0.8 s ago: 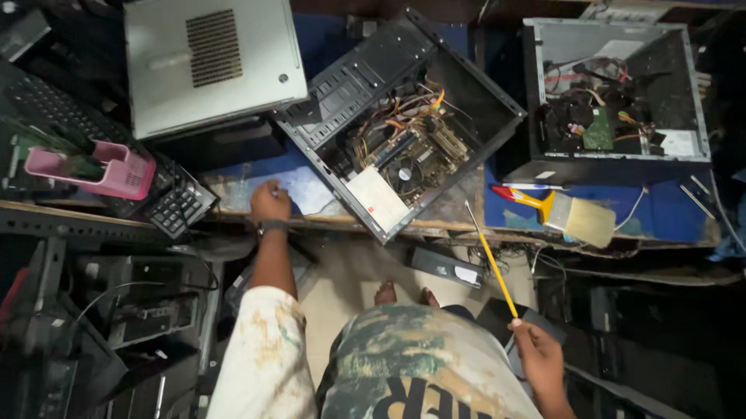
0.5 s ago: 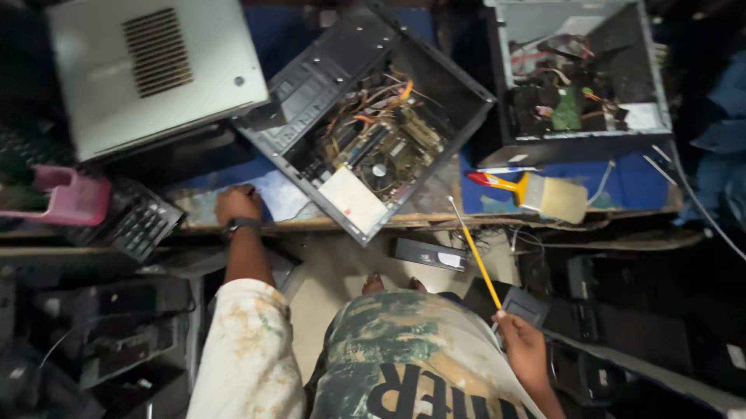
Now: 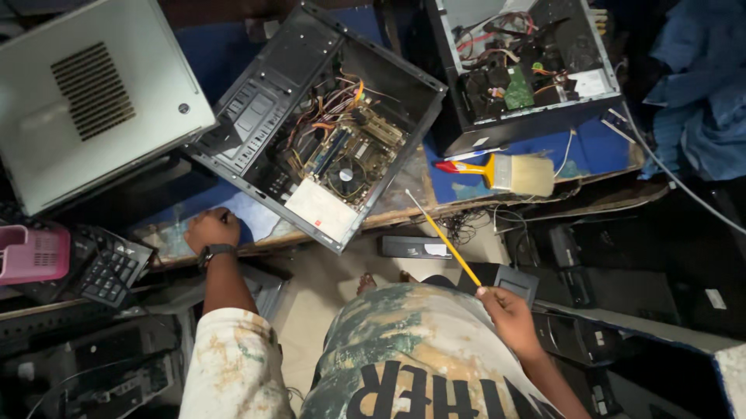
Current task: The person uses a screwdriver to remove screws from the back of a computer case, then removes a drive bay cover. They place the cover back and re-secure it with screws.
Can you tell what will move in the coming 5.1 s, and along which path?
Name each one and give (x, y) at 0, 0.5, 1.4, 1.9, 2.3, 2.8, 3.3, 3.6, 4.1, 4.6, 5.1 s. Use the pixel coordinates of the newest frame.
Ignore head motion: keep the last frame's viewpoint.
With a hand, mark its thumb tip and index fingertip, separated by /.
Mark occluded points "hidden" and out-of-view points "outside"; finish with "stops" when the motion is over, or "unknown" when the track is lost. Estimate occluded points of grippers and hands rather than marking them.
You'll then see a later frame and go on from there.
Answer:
long yellow screwdriver: (451, 248) (458, 249) (419, 272) (417, 279) (422, 288) (424, 296) (414, 294) (411, 291) stops
left hand: (231, 217)/(225, 214) (222, 205)/(216, 203) (332, 237)/(329, 224) (342, 241)/(342, 228) (347, 253)/(349, 241) (356, 268)/(359, 259) (344, 263)/(347, 256) (342, 260)/(345, 255) (342, 259)/(345, 255) (341, 257)/(343, 255) (353, 261)/(357, 255)
right hand: (481, 291)/(477, 300) (487, 293)/(481, 302) (465, 310)/(462, 314) (465, 316)/(459, 323) (475, 314)/(471, 332) (468, 318)/(469, 333) (454, 313)/(456, 329) (450, 312)/(453, 328) (450, 311)/(452, 331) (452, 324)/(454, 328) (456, 319)/(455, 323)

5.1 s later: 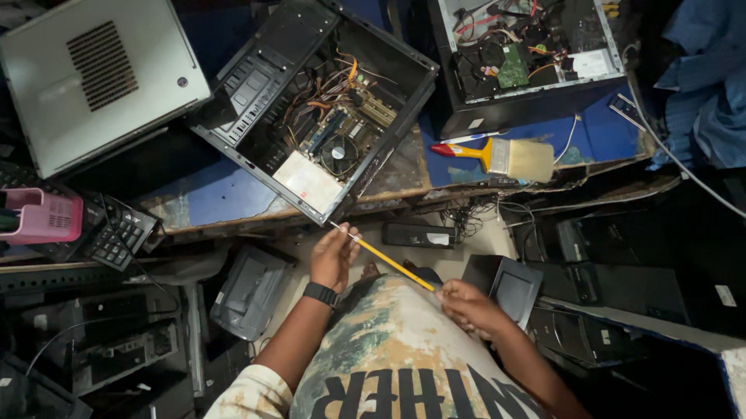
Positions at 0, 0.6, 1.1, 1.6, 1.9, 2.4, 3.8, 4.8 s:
left hand: (342, 231)/(347, 227) (356, 235)/(356, 235) (357, 236)/(355, 240) (306, 204)/(300, 211) (301, 163)/(284, 148) (301, 162)/(287, 151) (301, 156)/(294, 150) (301, 157)/(293, 150)
right hand: (441, 295)/(441, 300) (447, 293)/(441, 296) (438, 286)/(433, 311) (441, 290)/(442, 305) (441, 303)/(448, 299) (436, 295)/(438, 296) (431, 286)/(432, 312) (429, 299)/(432, 298)

